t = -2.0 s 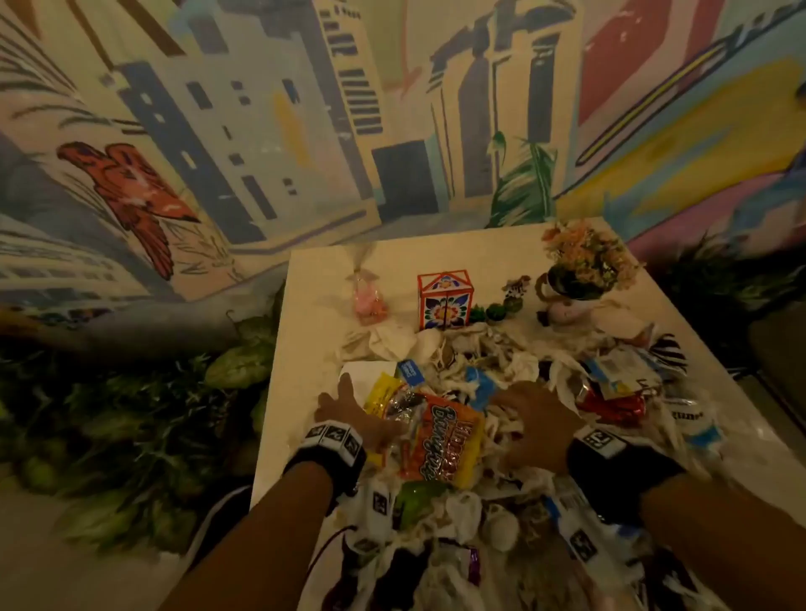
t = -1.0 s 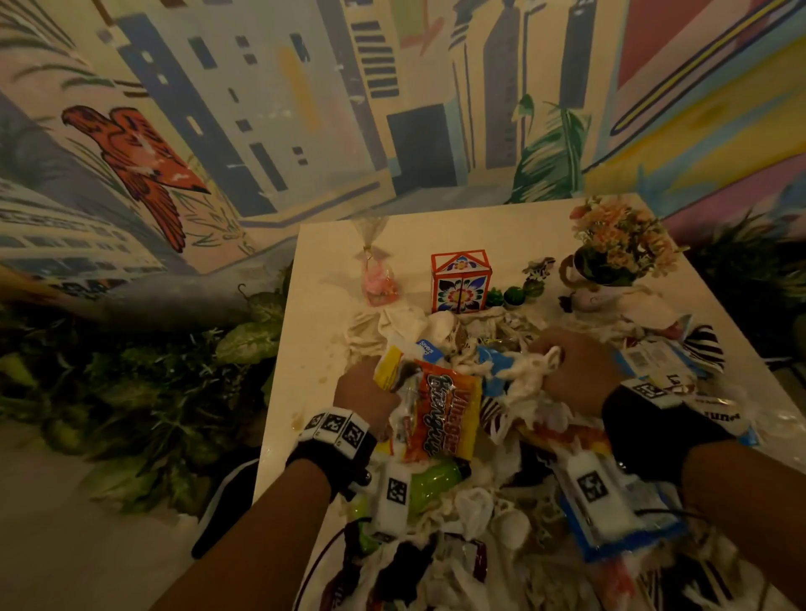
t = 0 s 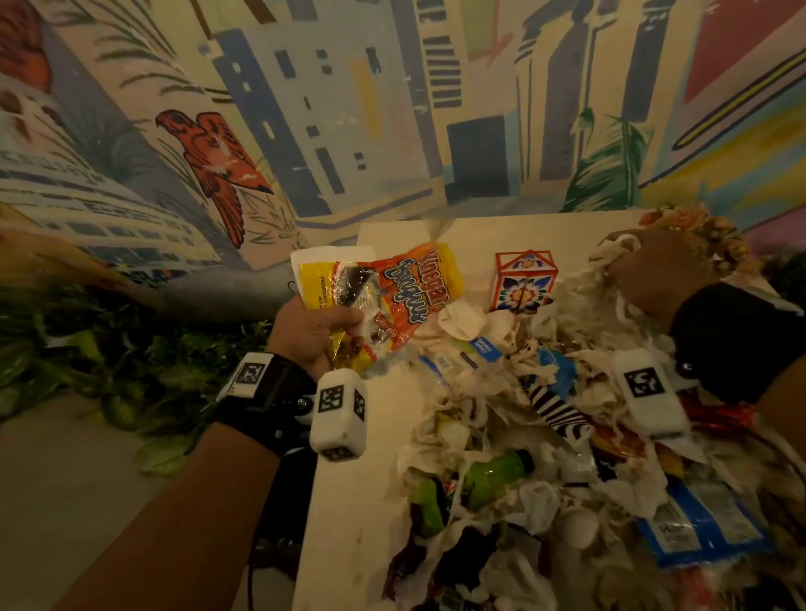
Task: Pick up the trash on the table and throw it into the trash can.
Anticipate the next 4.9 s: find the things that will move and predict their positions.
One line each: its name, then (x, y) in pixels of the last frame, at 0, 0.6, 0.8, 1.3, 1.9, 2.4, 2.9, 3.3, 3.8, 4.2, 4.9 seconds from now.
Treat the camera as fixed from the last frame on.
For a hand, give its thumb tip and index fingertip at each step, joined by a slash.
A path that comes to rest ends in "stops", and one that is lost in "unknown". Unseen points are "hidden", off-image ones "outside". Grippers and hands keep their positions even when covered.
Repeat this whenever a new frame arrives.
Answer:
orange and yellow snack bag: (380, 300) (225, 378) (228, 420) (269, 478) (285, 496) hidden hidden hidden hidden hidden hidden
wad of shredded white tissue: (594, 296) (309, 358) (279, 392) (281, 467) (317, 488) (302, 494) (302, 494) (302, 494) hidden hidden hidden
small blue wrapper with tissue: (469, 353) (469, 353) (469, 353) (469, 353) (469, 353) (469, 353) (469, 353) (469, 353) (486, 351) (495, 348) (482, 318)
zebra-striped and blue wrappers with tissue: (554, 397) (554, 397) (554, 397) (554, 397) (554, 397) (554, 397) (554, 397) (554, 397) (551, 386) (542, 385) (594, 334)
left hand: (363, 319)/(355, 296) (200, 378)/(200, 368) (210, 420)/(203, 413) (271, 469)/(269, 470) (257, 493)/(256, 496) (200, 496)/(205, 499) (237, 379)/(237, 378) (395, 367)/(397, 319) (492, 382)/(468, 310) (487, 373)/(489, 322) (471, 323)/(481, 303)
right hand: (609, 261)/(591, 259) (309, 340)/(283, 334) (274, 379)/(249, 375) (285, 442)/(279, 440) (310, 467)/(316, 468) (293, 467)/(299, 467) (218, 459)/(213, 464) (463, 454)/(460, 454) (544, 414)/(559, 343) (541, 404)/(541, 353) (590, 366)/(615, 347)

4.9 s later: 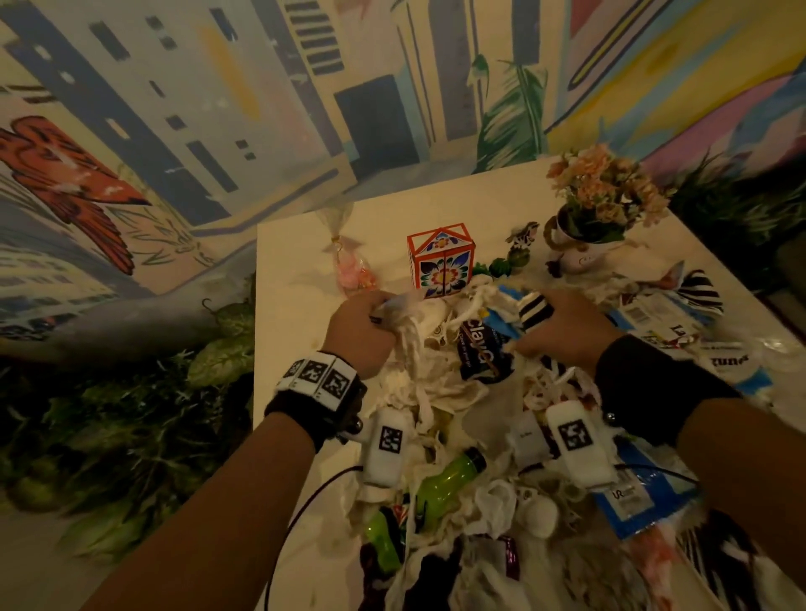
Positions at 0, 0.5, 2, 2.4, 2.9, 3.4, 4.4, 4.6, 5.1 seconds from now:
small blue wrapper with tissue: (403, 315) (328, 294) (154, 484) (235, 514) (232, 538) hidden hidden hidden hidden
zebra-striped and blue wrappers with tissue: (519, 312) (515, 262) (244, 421) (295, 486) (311, 513) (287, 511) stops
white tissue clump with small cup: hidden hidden hidden hidden hidden hidden (432, 334) (442, 322) (421, 317)
pale yellow foil wrapper with tissue: hidden hidden hidden hidden hidden hidden (515, 325) (515, 325) (489, 309)
left hand: (389, 328)/(397, 301) (348, 317)/(341, 304) (146, 511)/(150, 493) (228, 523)/(228, 512) (213, 547)/(212, 543) (151, 537)/(151, 532) (447, 354)/(410, 288) (479, 354)/(435, 298) (422, 331)/(409, 324)
right hand: (520, 350)/(541, 327) (504, 314)/(533, 283) (137, 486)/(129, 478) (205, 536)/(212, 522) (242, 545)/(245, 542) (204, 546)/(202, 546) (549, 366)/(549, 367) (549, 365)/(557, 335) (488, 379)/(478, 304)

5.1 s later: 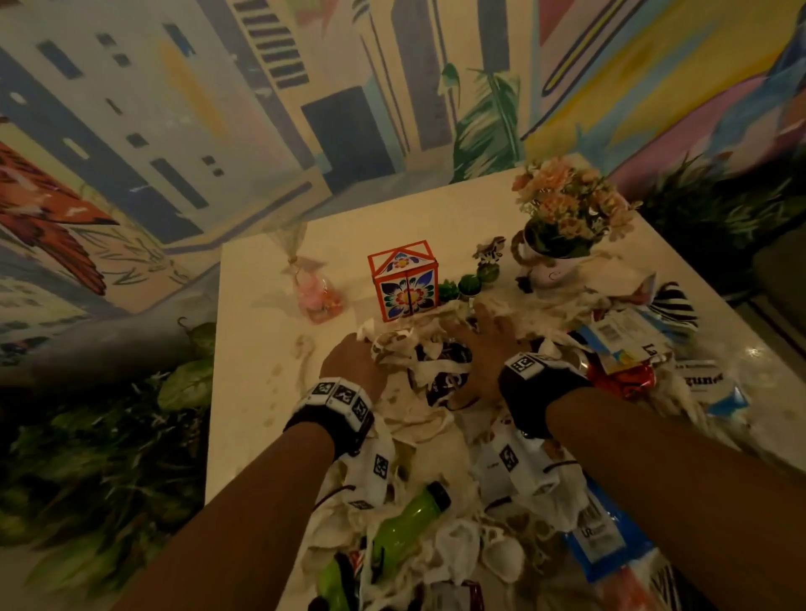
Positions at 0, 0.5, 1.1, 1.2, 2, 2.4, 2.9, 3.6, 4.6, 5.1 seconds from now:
white tissue clump with small cup: (384, 340) (368, 330) (370, 325) (362, 319) (177, 380) (64, 479) (137, 564) (198, 579) hidden hidden
pale yellow foil wrapper with tissue: (456, 330) (506, 322) (488, 295) (482, 278) (387, 284) (153, 453) (207, 551) (240, 558) hidden hidden
left hand: (385, 356)/(373, 347) (373, 351)/(363, 367) (382, 348)/(378, 356) (378, 343)/(373, 353) (210, 408)/(212, 392) (76, 502)/(78, 489) (133, 594)/(130, 582) (186, 584)/(177, 589) (137, 453)/(137, 450) (320, 409)/(320, 362)
right hand: (453, 406)/(444, 325) (511, 360)/(497, 333) (485, 319)/(478, 302) (478, 306)/(476, 289) (378, 309)/(368, 288) (141, 479)/(116, 473) (188, 571)/(200, 548) (235, 575)/(236, 563) outside outside/(366, 566)

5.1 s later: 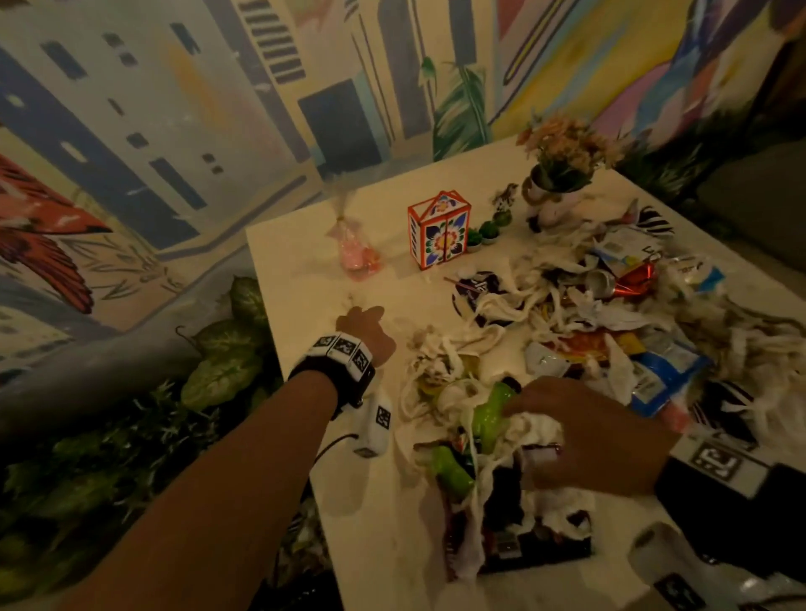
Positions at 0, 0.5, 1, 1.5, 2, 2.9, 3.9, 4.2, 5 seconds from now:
crumpled yellow wrapper with cup and tissue: (447, 375) (447, 375) (459, 377) (447, 361) (418, 291) (203, 346) (265, 530) (259, 559) (259, 559)
crushed green plastic bottle: (476, 438) (476, 438) (480, 432) (488, 422) (497, 329) (365, 251) (303, 504) (308, 502) (237, 532)
left hand: (390, 340)/(378, 306) (440, 343)/(417, 320) (464, 404)/(457, 351) (458, 387)/(430, 351) (445, 313)/(410, 282) (234, 353)/(228, 323) (274, 538)/(255, 529) (259, 544)/(240, 545) (189, 529)/(185, 530)
right hand: (518, 482)/(493, 412) (539, 517)/(497, 402) (497, 438)/(476, 382) (518, 414)/(494, 388) (542, 341)/(527, 299) (392, 317)/(378, 277) (303, 551)/(309, 542) (312, 544)/(321, 537) (240, 562)/(240, 564)

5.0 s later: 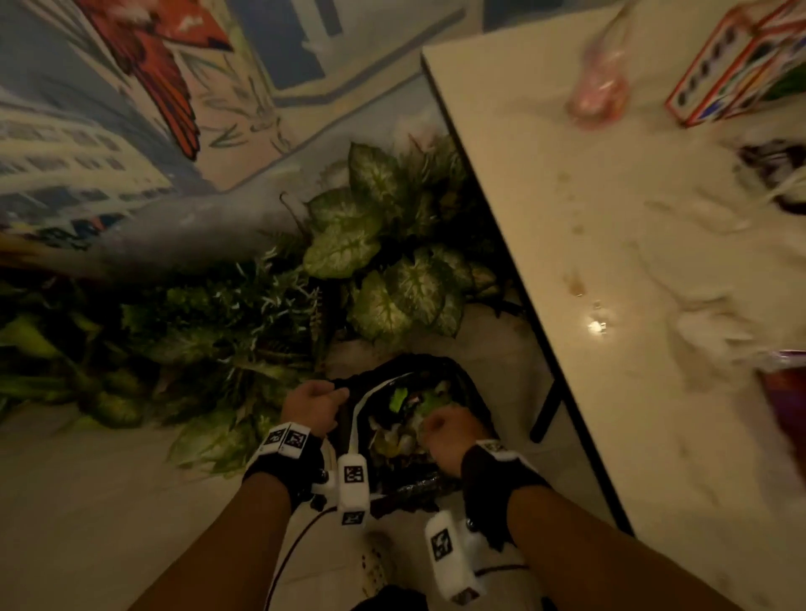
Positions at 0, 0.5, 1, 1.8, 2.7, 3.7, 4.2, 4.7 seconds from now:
dark purple snack bag with tissue: (786, 403) (786, 403) (786, 403) outside outside (391, 313) (395, 425) (407, 420)
crumpled brown paper with small white cup: hidden outside outside outside outside (633, 307) (429, 424) (433, 423)
left hand: (344, 391)/(335, 392) (592, 258)/(578, 252) outside/(785, 271) outside outside (392, 328)/(379, 315) (388, 426)/(381, 426) (388, 413)/(374, 415)
right hand: (421, 433)/(417, 435) outside outside outside outside (569, 278)/(565, 205) (421, 411)/(429, 386) (422, 409)/(435, 386)

